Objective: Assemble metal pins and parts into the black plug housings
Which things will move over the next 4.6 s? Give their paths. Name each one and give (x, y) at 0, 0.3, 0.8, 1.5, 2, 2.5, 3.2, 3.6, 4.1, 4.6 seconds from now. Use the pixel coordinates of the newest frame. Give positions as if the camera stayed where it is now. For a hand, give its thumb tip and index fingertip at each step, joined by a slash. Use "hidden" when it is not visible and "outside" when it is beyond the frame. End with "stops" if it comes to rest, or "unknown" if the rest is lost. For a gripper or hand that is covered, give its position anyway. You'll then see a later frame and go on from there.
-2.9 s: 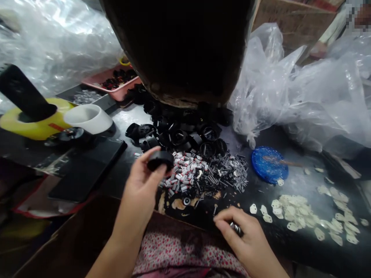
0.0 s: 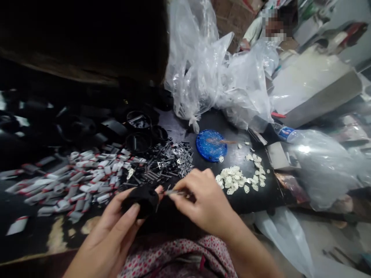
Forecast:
black round plug housing: (129, 201) (145, 198) (148, 197) (158, 200) (160, 226) (129, 211) (137, 205) (144, 210) (147, 224) (148, 224)
small metal hand tool: (188, 196) (191, 195) (194, 193) (200, 190) (194, 208) (188, 206) (180, 203) (187, 211) (184, 209) (175, 234)
grey and red plastic insert: (170, 192) (217, 150) (215, 149) (172, 191) hidden hidden hidden hidden hidden hidden
right hand: (180, 186)/(181, 186) (220, 149)/(222, 150) (217, 148)/(218, 151) (180, 188)/(181, 191) (172, 224)/(170, 224) (170, 182)/(168, 181) (158, 204)/(160, 202) (161, 208)/(156, 206) (157, 221)/(160, 221) (163, 224)/(157, 222)

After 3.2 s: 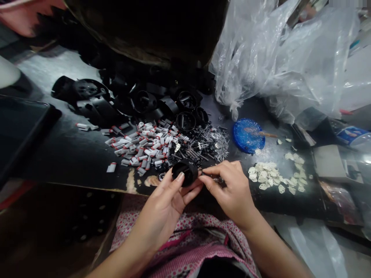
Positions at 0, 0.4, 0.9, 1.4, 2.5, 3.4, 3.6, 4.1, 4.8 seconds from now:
black round plug housing: (185, 173) (190, 179) (193, 191) (194, 191) (180, 180) (192, 175) (203, 177) (206, 183) (202, 172)
small metal hand tool: (220, 181) (232, 190) (229, 188) (219, 207) (218, 175) (226, 185) (220, 188) (213, 187) (228, 187)
left hand: (187, 171)/(189, 168) (189, 176)/(191, 170) (193, 182)/(196, 178) (195, 181)/(198, 177) (174, 182)/(176, 168) (192, 178)/(193, 168) (203, 186)/(201, 173) (209, 190)/(207, 177) (199, 176)/(202, 169)
right hand: (202, 177)/(202, 176) (208, 181)/(205, 177) (205, 190)/(208, 191) (209, 194)/(204, 191) (212, 173)/(212, 174) (211, 180)/(211, 184) (211, 181)/(207, 183) (215, 185)/(210, 188) (225, 180)/(220, 185)

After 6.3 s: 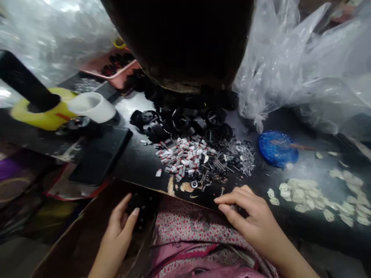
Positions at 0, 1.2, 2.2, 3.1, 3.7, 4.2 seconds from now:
black round plug housing: hidden hidden (184, 179) (199, 182) (222, 184) (222, 185)
small metal hand tool: hidden hidden hidden (237, 184) (291, 155) (303, 160)
grey and red plastic insert: hidden (195, 171) hidden (219, 180) (278, 152) (281, 154)
right hand: (221, 209)/(214, 210) (194, 174)/(194, 173) (213, 154)/(211, 154) (221, 184)/(222, 183) (284, 151)/(285, 154) (284, 155)/(286, 159)

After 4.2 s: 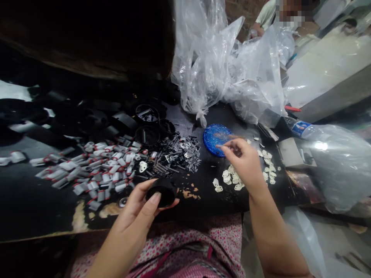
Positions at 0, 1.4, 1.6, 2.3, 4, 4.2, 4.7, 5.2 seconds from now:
black round plug housing: (161, 193) (143, 215) (140, 206) (153, 201) hidden (159, 202) (158, 194) (158, 190)
small metal hand tool: (235, 149) (186, 183) (177, 181) (188, 197) (208, 179) (205, 168) (191, 196) (197, 199)
small metal pin: hidden hidden hidden hidden hidden hidden (178, 191) (174, 198)
left hand: (160, 189)/(161, 182) (138, 210)/(145, 201) (135, 204)/(143, 194) (150, 197)/(157, 187) unknown
right hand: (222, 147)/(224, 150) (176, 183)/(173, 186) (172, 182)/(172, 182) (169, 198)/(168, 197) (196, 183)/(193, 184) (199, 167)/(199, 171) (181, 192)/(181, 193) (179, 196)/(179, 199)

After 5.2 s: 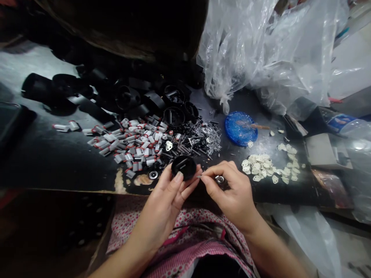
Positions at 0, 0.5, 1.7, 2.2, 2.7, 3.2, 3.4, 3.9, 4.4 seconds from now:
black round plug housing: (184, 168) (197, 175) (196, 172) (200, 174) (201, 176) (201, 183) (196, 184) (112, 221) hidden
small metal hand tool: (220, 181) (211, 184) (223, 185) (216, 190) (225, 194) (219, 200) (216, 202) (195, 218) (203, 195)
cream plate with holes: hidden hidden hidden (204, 180) (209, 180) (204, 184) (199, 186) (119, 223) hidden
left hand: (184, 171)/(188, 163) (198, 183)/(199, 171) (192, 173)/(197, 171) (195, 179)/(199, 170) (197, 182)/(202, 174) (200, 184)/(197, 181) (197, 184)/(193, 184) (108, 220)/(114, 209) (118, 188)/(119, 176)
right hand: (204, 175)/(203, 178) (204, 178)/(202, 184) (214, 182)/(210, 183) (208, 185)/(205, 187) (211, 186)/(209, 188) (207, 190)/(203, 193) (203, 194)/(199, 198) (169, 218)/(163, 221) (189, 191)/(189, 199)

